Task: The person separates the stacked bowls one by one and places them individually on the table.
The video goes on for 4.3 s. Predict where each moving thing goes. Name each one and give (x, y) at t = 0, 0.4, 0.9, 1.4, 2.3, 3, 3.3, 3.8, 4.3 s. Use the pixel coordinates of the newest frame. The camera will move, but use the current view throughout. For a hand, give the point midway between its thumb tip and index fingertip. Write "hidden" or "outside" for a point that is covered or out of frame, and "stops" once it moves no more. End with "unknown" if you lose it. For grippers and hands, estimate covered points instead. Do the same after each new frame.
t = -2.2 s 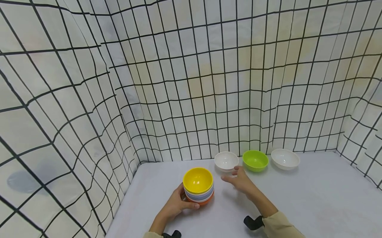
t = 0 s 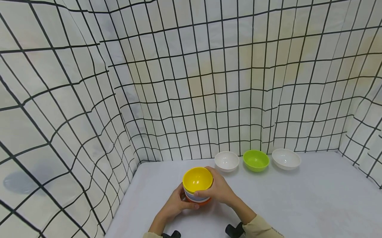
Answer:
yellow bowl: (198, 180) (198, 180) (199, 178) (202, 173) (207, 168) (214, 164) (220, 164) (251, 170) (280, 174)
right hand: (190, 179) (190, 179) (191, 176) (194, 172) (202, 165) (208, 162) (215, 163) (243, 168) (272, 174)

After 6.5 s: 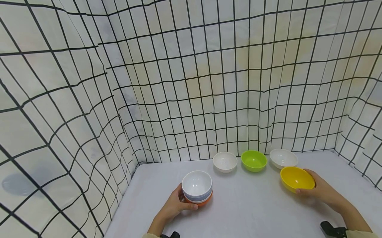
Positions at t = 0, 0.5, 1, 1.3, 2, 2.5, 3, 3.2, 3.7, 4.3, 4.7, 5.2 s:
white bowl: (196, 183) (196, 183) (196, 183) (196, 183) (196, 183) (197, 183) (197, 183) (197, 183) (196, 183) (197, 181) (197, 180) (200, 176)
right hand: (291, 178) (290, 172) (265, 170) (247, 174) (204, 181) (196, 182) (191, 181) (191, 182) (191, 182) (191, 180) (192, 178) (195, 174)

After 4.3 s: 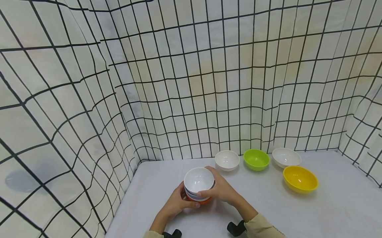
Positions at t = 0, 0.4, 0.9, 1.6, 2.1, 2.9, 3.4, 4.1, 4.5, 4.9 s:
white bowl: (199, 180) (200, 178) (202, 174) (207, 170) (211, 167) (225, 167) (240, 171) (253, 177) (257, 178) (259, 179)
right hand: (193, 179) (194, 176) (197, 173) (202, 168) (205, 165) (219, 165) (233, 169) (247, 175) (249, 176) (250, 176)

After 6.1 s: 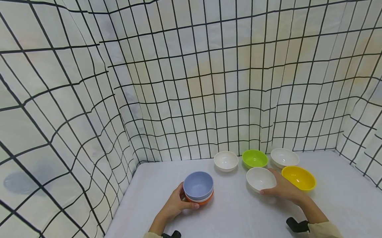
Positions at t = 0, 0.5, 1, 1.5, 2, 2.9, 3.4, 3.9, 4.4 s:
blue bowl: (198, 184) (198, 184) (198, 184) (198, 184) (198, 184) (198, 185) (199, 185) (199, 184) (203, 177)
right hand: (256, 179) (255, 177) (252, 174) (238, 176) (219, 184) (196, 183) (195, 182) (195, 182) (199, 176)

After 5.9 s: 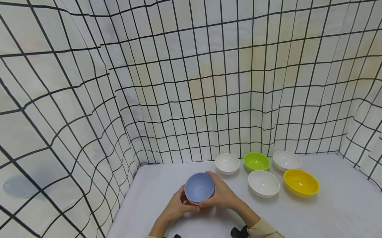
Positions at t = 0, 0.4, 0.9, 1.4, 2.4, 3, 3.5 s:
blue bowl: (199, 187) (204, 180) (218, 170) (227, 177) (228, 185) stops
nested white and orange bowls: (196, 204) (198, 197) (200, 193) stops
right hand: (195, 185) (200, 178) (214, 169) (222, 176) (225, 185) (217, 183) (200, 187)

